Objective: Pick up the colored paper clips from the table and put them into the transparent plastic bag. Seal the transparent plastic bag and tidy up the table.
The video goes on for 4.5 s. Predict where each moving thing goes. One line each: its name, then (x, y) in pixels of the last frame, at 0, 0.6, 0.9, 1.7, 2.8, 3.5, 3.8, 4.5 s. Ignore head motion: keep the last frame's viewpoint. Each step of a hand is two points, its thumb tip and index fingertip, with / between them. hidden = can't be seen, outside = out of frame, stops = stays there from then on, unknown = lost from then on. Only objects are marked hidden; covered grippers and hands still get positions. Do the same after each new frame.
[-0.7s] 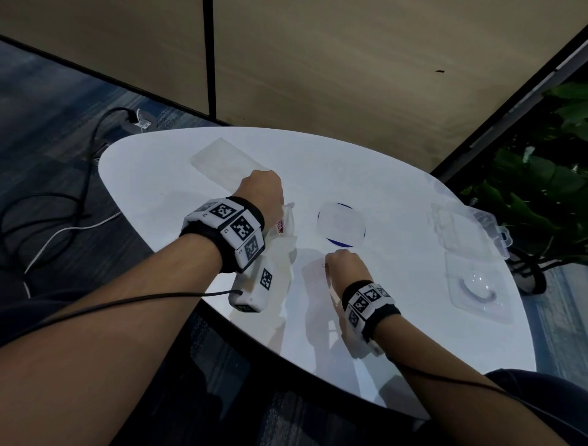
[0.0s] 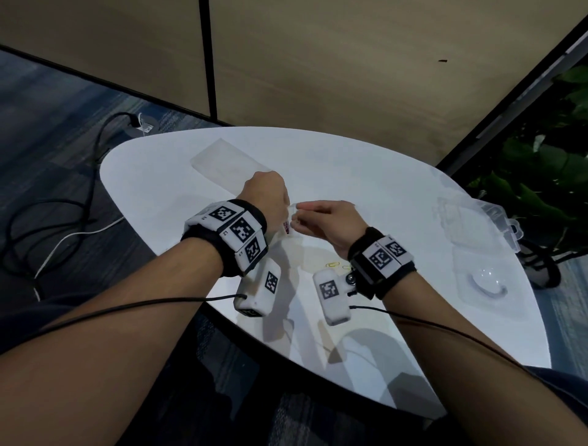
transparent bag of colored paper clips: (287, 225) (287, 221) (287, 221) (289, 226) (328, 269) (340, 258) stops
yellow paper clips: (336, 266) (336, 266) (332, 266) (309, 223) hidden hidden hidden hidden
empty flat plastic bag: (226, 165) (226, 165) (226, 165) (226, 165) (226, 165) (226, 165) (240, 167) (387, 205)
clear plastic box: (476, 225) (476, 225) (476, 225) (476, 225) (476, 225) (476, 225) (477, 225) (415, 251)
left hand: (279, 201)/(287, 202) (274, 195)/(281, 197) (273, 196)/(279, 197) (278, 200)/(288, 204) (369, 238)/(366, 241) (291, 207)/(291, 193) (262, 200)/(260, 191) (374, 213)/(398, 202)
right hand: (300, 214)/(299, 209) (355, 273)/(349, 267) (339, 277)/(338, 268) (314, 230)/(317, 229) (364, 249)/(365, 253) (425, 239)/(429, 228) (452, 250)/(456, 241) (434, 262)/(418, 261)

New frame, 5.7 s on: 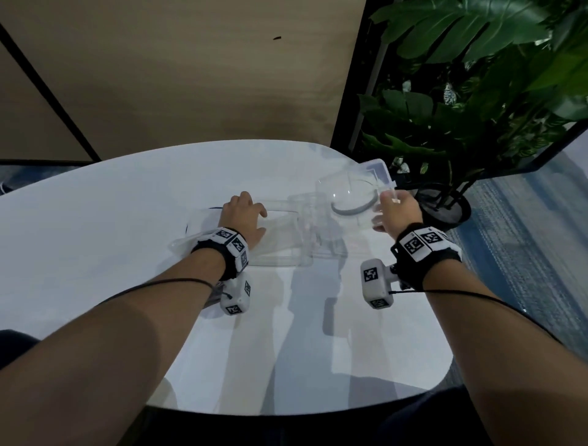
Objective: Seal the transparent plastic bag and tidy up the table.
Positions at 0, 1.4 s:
clear plastic box: (278, 235) (277, 259)
clear plastic lid with handle: (354, 198) (279, 246)
left hand: (264, 228)/(263, 212) (240, 258)/(237, 247)
right hand: (385, 193)/(384, 199) (310, 256)/(315, 251)

